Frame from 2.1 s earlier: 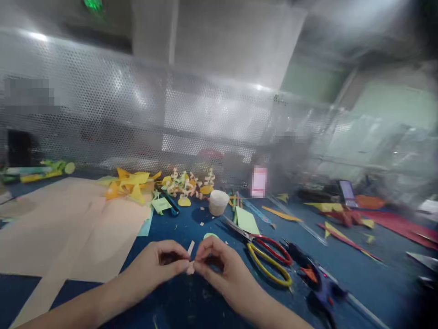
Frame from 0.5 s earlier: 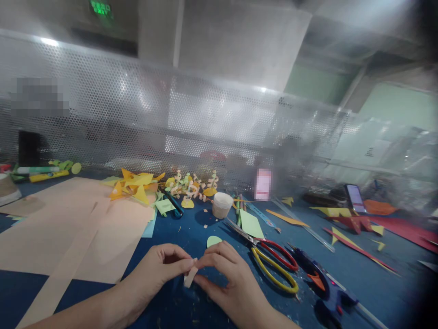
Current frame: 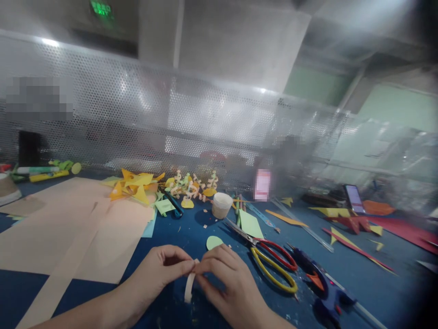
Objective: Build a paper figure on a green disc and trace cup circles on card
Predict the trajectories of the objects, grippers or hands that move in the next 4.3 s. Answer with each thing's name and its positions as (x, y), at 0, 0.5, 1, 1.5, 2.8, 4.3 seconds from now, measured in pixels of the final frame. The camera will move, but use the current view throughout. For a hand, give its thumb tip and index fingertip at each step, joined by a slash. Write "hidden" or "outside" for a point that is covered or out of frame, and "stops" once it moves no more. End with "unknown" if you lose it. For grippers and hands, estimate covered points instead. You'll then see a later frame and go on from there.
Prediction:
narrow pale pink paper strip: (191, 280) (195, 250) (198, 245) (203, 245) (200, 253) (189, 285)
left hand: (198, 264)/(194, 269) (196, 264)/(195, 266) (198, 269)/(195, 274) (200, 270)/(201, 284) (171, 222)/(169, 202) (199, 263)/(197, 280)
right hand: (199, 272)/(194, 277) (194, 267)/(201, 269) (194, 264)/(199, 269) (197, 260)/(201, 270) (217, 234)/(216, 238) (201, 277)/(196, 280)

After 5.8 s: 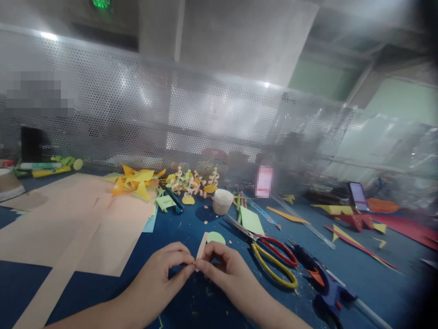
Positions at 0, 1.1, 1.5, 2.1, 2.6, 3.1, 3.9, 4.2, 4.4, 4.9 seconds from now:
narrow pale pink paper strip: (201, 251) (194, 253) (196, 265) (192, 275) (195, 263) (198, 255) (197, 262) stops
left hand: (195, 262)/(199, 275) (191, 263)/(197, 274) (193, 264)/(193, 273) (199, 259)/(197, 273) (198, 260)/(198, 274) (195, 265)/(201, 272) (185, 272)/(195, 274) (192, 258)/(201, 250) (196, 261)/(202, 257) (191, 266)/(196, 263)
right hand: (196, 260)/(203, 267) (199, 265)/(193, 265) (201, 266)/(198, 270) (198, 258)/(199, 260) (201, 269)/(197, 273) (198, 260)/(202, 256) (196, 267)/(197, 267) (200, 264)/(200, 263) (199, 263)/(202, 258) (197, 260)/(202, 255)

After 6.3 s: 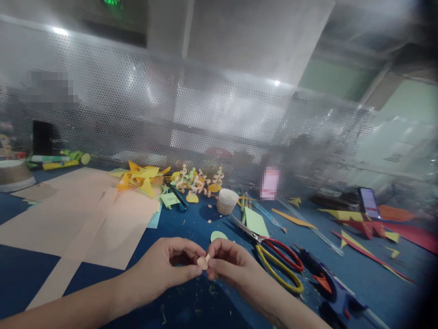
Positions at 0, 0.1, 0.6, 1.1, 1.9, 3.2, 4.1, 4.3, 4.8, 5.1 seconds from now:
narrow pale pink paper strip: (203, 262) (203, 262) (195, 248) (189, 236) (183, 232) (185, 235) (193, 242) (197, 249) (202, 260) (202, 262)
scissors with red and yellow handles: (269, 251) (269, 251) (264, 249) (265, 247) (219, 261) (221, 262) (271, 250) (272, 252) (277, 257) (277, 257)
left hand: (203, 271)/(208, 263) (202, 271)/(207, 264) (199, 253)/(198, 246) (195, 243)/(193, 234) (189, 233)/(183, 230) (191, 237)/(186, 235) (196, 246)/(194, 241) (200, 255)/(199, 247) (204, 267)/(204, 262) (205, 266)/(206, 261)
right hand: (206, 261)/(210, 262) (205, 266)/(209, 262) (259, 237)/(260, 242) (275, 259)/(272, 251) (204, 283)/(220, 266) (208, 278)/(226, 276) (267, 242)/(272, 250) (230, 237)/(226, 236) (204, 257)/(206, 261) (205, 263)/(208, 261)

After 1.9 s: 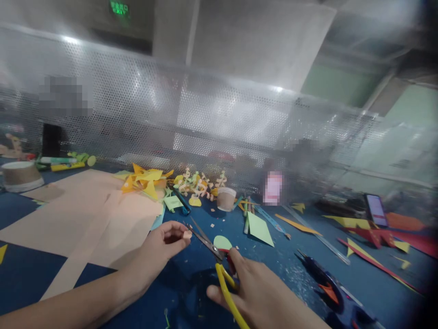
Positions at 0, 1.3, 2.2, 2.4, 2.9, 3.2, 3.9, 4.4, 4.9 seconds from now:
narrow pale pink paper strip: (187, 235) (189, 238) (197, 246) (201, 253) (206, 264) (206, 266) (207, 270) (209, 275) (207, 276)
scissors with red and yellow handles: (223, 265) (225, 267) (274, 256) (276, 258) (281, 264) stops
left hand: (193, 236)/(187, 234) (195, 241)/(190, 238) (200, 250)/(198, 244) (204, 259)/(203, 251) (208, 271)/(208, 266) (209, 270)/(210, 265) (210, 274)/(212, 270) (211, 280)/(213, 276) (210, 283)/(213, 278)
right hand: (208, 287)/(223, 271) (212, 283)/(229, 281) (271, 247)/(275, 256) (234, 241)/(229, 241) (209, 260)/(211, 265) (209, 266)/(212, 265) (208, 276)/(216, 263) (210, 282)/(212, 266) (208, 279)/(211, 268)

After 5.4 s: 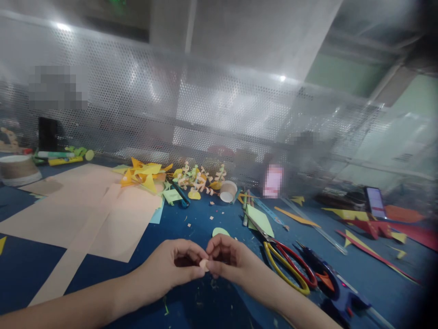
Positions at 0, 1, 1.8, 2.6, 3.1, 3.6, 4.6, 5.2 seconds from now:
narrow pale pink paper strip: (204, 265) (202, 266) (201, 259) (201, 256) (202, 256) (201, 251) (202, 260) (203, 263)
left hand: (209, 272)/(209, 265) (206, 277)/(205, 267) (203, 259)/(202, 262) (202, 264)/(200, 258) (204, 259)/(207, 251) (204, 255)/(205, 250) (206, 269)/(212, 265) (207, 271)/(211, 265)
right hand: (205, 268)/(209, 258) (201, 269)/(209, 271) (205, 260)/(205, 265) (207, 257)/(204, 256) (207, 252)/(209, 254) (211, 255)/(207, 258) (215, 263)/(209, 267) (216, 266)/(209, 270)

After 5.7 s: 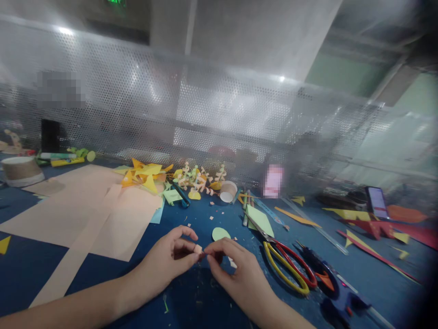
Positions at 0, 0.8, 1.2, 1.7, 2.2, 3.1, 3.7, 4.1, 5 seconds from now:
narrow pale pink paper strip: (198, 249) (202, 259) (203, 259) (203, 256) (204, 265) (202, 258) (206, 259) (202, 254) (205, 266)
left hand: (201, 254)/(199, 243) (202, 267)/(204, 258) (205, 265)/(206, 260) (204, 264)/(205, 258) (206, 272)/(209, 270) (202, 260)/(203, 258) (205, 270)/(204, 255) (204, 258)/(205, 252) (202, 272)/(207, 267)
right hand: (213, 255)/(206, 259) (213, 261)/(208, 265) (216, 261)/(210, 265) (214, 258)/(211, 265) (216, 267)/(209, 272) (214, 260)/(209, 266) (217, 264)/(212, 270) (217, 255)/(212, 259) (216, 268)/(210, 272)

